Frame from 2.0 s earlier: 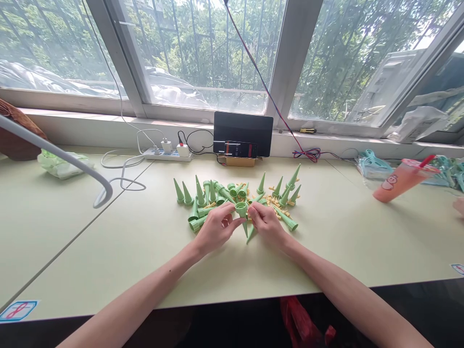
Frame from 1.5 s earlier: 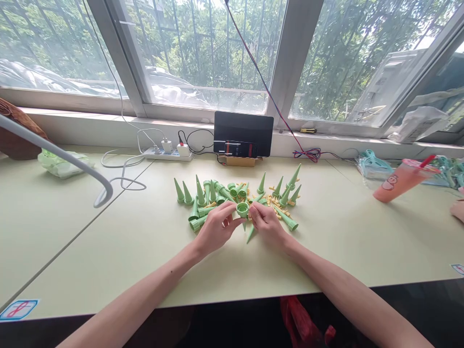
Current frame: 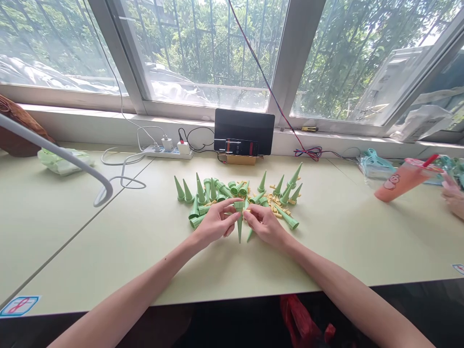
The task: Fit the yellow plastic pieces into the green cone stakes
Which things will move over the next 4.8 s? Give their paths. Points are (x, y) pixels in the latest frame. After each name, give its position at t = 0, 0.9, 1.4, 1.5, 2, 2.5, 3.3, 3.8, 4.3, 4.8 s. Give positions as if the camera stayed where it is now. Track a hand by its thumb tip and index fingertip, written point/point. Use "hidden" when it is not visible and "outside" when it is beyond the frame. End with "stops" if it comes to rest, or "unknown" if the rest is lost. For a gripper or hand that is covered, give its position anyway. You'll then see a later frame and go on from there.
green cone stake: (240, 220) (241, 224) (241, 225) (241, 226) (242, 228) (240, 221) (232, 227) (233, 230) (233, 233) (233, 234)
green cone stake: (251, 234) (251, 234) (251, 234) (251, 234) (251, 234) (251, 234) (251, 234) (251, 234) (254, 225) (254, 223)
left hand: (244, 213)/(245, 201) (244, 214)/(249, 204) (244, 214)/(250, 205) (244, 214)/(250, 206) (245, 216)/(252, 207) (244, 212)/(248, 203) (234, 214)/(235, 208) (244, 220)/(247, 222) (245, 227)/(244, 236) (245, 227)/(243, 238)
right hand: (245, 213)/(251, 223) (239, 223)/(248, 224) (241, 224)/(243, 219) (241, 224)/(243, 221) (243, 226)/(243, 224) (244, 226)/(242, 211) (263, 198)/(261, 198) (256, 200)/(252, 200) (252, 203)/(251, 208) (253, 204)/(251, 209)

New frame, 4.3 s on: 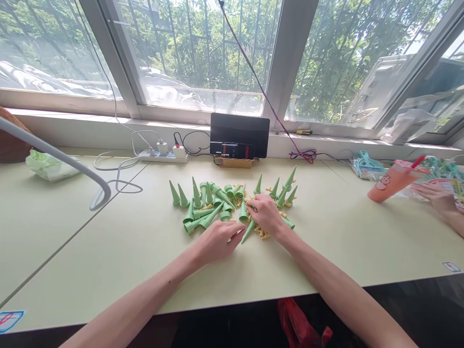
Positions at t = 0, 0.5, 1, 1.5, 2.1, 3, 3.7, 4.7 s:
small yellow plastic piece: hidden hidden hidden (246, 208) (236, 212) (233, 222) (233, 218) (236, 210)
left hand: (242, 231)/(241, 240) (241, 231)/(240, 242) (241, 231)/(240, 242) (238, 222)/(240, 228) (234, 213)/(236, 214) (230, 212)/(233, 213) (232, 214)/(234, 215) (235, 214)/(237, 216)
right hand: (249, 206)/(248, 212) (249, 207)/(248, 212) (250, 208)/(250, 212) (247, 205)/(246, 210) (238, 212)/(238, 217) (235, 234)/(239, 236) (236, 223)/(236, 227) (239, 214)/(236, 212)

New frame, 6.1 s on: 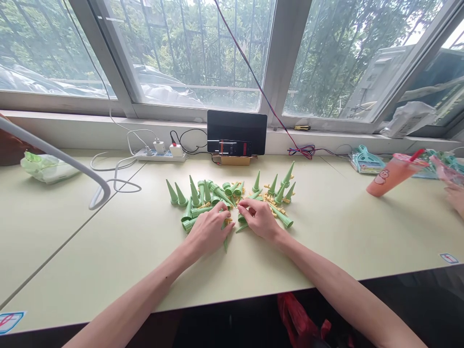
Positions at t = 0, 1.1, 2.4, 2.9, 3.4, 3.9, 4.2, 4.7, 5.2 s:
green cone stake: (226, 234) (227, 227) (228, 228) (227, 225) stops
left hand: (233, 221)/(229, 223) (235, 224)/(235, 221) (235, 221)/(233, 212) (237, 219)/(235, 214) stops

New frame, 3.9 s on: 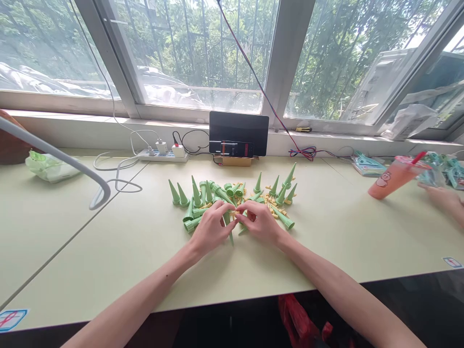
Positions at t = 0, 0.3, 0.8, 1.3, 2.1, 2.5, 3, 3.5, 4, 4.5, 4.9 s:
right hand: (237, 215)/(236, 215) (238, 213)/(237, 217) (238, 211)/(240, 220) (238, 213)/(239, 219) (237, 213)/(241, 221) (238, 211)/(250, 223) (237, 215)/(238, 215) (238, 213)/(243, 223) (238, 216)/(239, 215) (239, 211)/(244, 222) (238, 216)/(239, 217)

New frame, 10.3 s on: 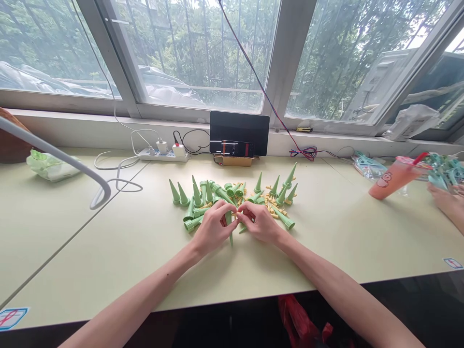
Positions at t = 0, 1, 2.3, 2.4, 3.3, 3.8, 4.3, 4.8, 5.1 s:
green cone stake: (230, 224) (230, 224) (229, 224) (229, 224) (231, 223) (231, 212) (236, 210) (266, 181) (280, 166)
left hand: (239, 218)/(238, 217) (239, 221)/(240, 218) (238, 221)/(239, 218) (238, 220)/(239, 218) (239, 210)/(235, 209) (233, 202)/(234, 200) (236, 207)/(238, 208) (237, 212)/(239, 214) (237, 214)/(239, 215)
right hand: (239, 215)/(238, 217) (240, 214)/(245, 224) (241, 216)/(242, 222) (241, 215)/(242, 222) (243, 207)/(241, 207) (239, 219)/(235, 212) (244, 207)/(244, 209) (270, 171)/(272, 176) (283, 153)/(285, 157)

